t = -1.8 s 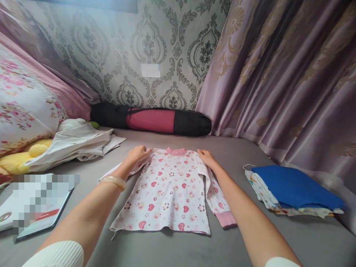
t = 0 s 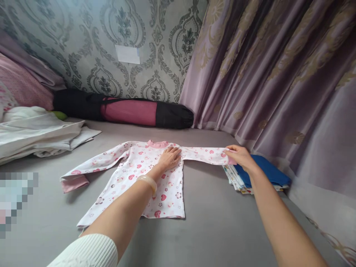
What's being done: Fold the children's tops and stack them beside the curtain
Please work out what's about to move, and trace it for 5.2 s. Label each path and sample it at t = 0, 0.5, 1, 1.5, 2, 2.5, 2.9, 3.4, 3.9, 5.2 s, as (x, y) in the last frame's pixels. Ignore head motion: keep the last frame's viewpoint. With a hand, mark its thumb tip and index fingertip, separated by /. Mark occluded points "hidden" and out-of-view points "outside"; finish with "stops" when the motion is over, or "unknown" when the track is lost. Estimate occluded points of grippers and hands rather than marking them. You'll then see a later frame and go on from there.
left hand: (180, 157)/(182, 151) (184, 160)/(184, 152) (185, 160)/(182, 151) (186, 161)/(182, 151) (185, 161)/(182, 150) (182, 158)/(181, 150) (183, 158)/(181, 150) (179, 154)/(179, 151) (177, 155)/(179, 151) (150, 150)/(151, 144)
right hand: (223, 151)/(224, 151) (224, 148)/(222, 146) (216, 149)/(212, 148) (187, 148)/(186, 148) (190, 148)/(187, 146) (187, 157)/(187, 151) (202, 158)/(204, 153) (184, 155)/(181, 150) (181, 157)/(179, 149) (160, 149)/(165, 142)

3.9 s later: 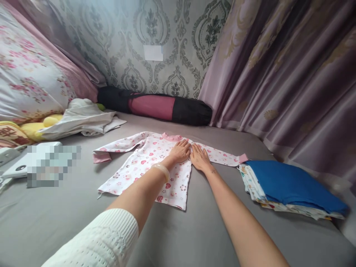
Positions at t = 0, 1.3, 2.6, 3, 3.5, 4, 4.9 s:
white and pink patterned child's top: (159, 167) (166, 170) (163, 164) (160, 163) (154, 161) (160, 162) (164, 164)
left hand: (189, 150)/(191, 146) (163, 141)/(165, 136) (126, 151)/(119, 149) (114, 156)/(113, 156) (94, 141)/(99, 140) (93, 115)/(97, 116) (109, 125)/(106, 120)
right hand: (192, 153)/(192, 145) (173, 142)/(179, 136) (144, 138)/(145, 135) (145, 138)/(146, 136) (147, 139)/(146, 135) (141, 138)/(146, 134) (136, 138)/(146, 133)

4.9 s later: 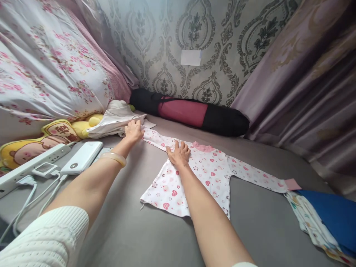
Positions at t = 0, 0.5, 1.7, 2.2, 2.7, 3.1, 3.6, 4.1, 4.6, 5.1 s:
left hand: (144, 130)/(140, 125) (166, 162)/(161, 162) (161, 193)/(150, 191) (159, 187)/(153, 183) unknown
right hand: (168, 146)/(176, 141) (181, 159)/(182, 150) (228, 228)/(236, 242) (230, 229)/(238, 242) (231, 225)/(234, 228) (231, 226)/(225, 218) (236, 232)/(229, 231) (265, 202)/(261, 205) (287, 196)/(282, 190) (293, 183)/(296, 187)

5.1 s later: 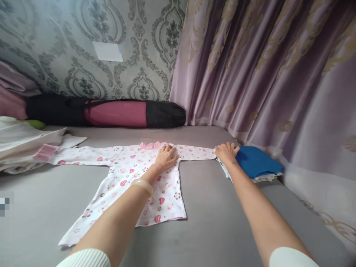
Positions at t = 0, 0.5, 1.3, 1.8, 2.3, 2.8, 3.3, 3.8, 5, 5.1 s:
left hand: (178, 156)/(177, 150) (181, 157)/(177, 147) (182, 159)/(177, 147) (171, 154)/(169, 144) (128, 159)/(129, 155) (126, 160)/(128, 155) (126, 160)/(128, 154) (125, 160)/(126, 150) (126, 161)/(130, 152) (126, 160)/(130, 152)
right hand: (218, 147)/(221, 149) (219, 147)/(220, 147) (216, 123)/(213, 124) (199, 119)/(197, 119) (177, 121)/(174, 121) (152, 134)/(150, 134) (140, 139)/(142, 142) (134, 142)/(136, 144) (140, 150)/(150, 144) (142, 150)/(153, 143)

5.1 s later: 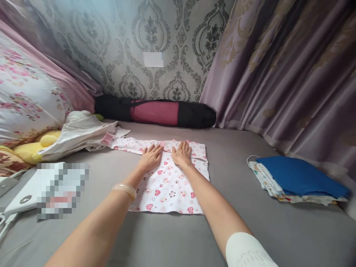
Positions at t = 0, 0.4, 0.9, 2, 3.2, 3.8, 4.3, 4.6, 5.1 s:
left hand: (161, 154)/(163, 147) (160, 154)/(163, 148) (160, 154)/(163, 148) (162, 154)/(164, 149) (157, 152)/(161, 147) (138, 144)/(140, 141) (113, 145)/(106, 144) unknown
right hand: (174, 147)/(183, 142) (184, 148)/(194, 144) (194, 149)/(202, 145) (186, 147)/(189, 142) (163, 149)/(163, 143) (159, 149)/(162, 147) (156, 149)/(158, 144) (152, 148)/(158, 145) (152, 149)/(155, 143)

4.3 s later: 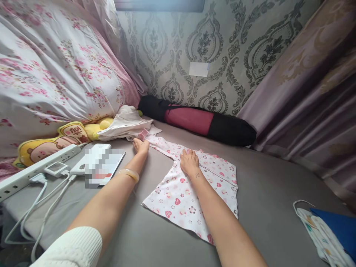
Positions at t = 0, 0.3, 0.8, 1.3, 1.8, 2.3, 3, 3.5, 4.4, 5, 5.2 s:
right hand: (182, 155)/(185, 150) (179, 153)/(184, 152) (178, 154)/(182, 148) (176, 154)/(182, 148) (214, 159)/(210, 156) (223, 165)/(216, 161) (220, 164)/(217, 166) (222, 170)/(222, 161) (202, 162)/(202, 155) (205, 163)/(205, 156) (206, 165)/(207, 157)

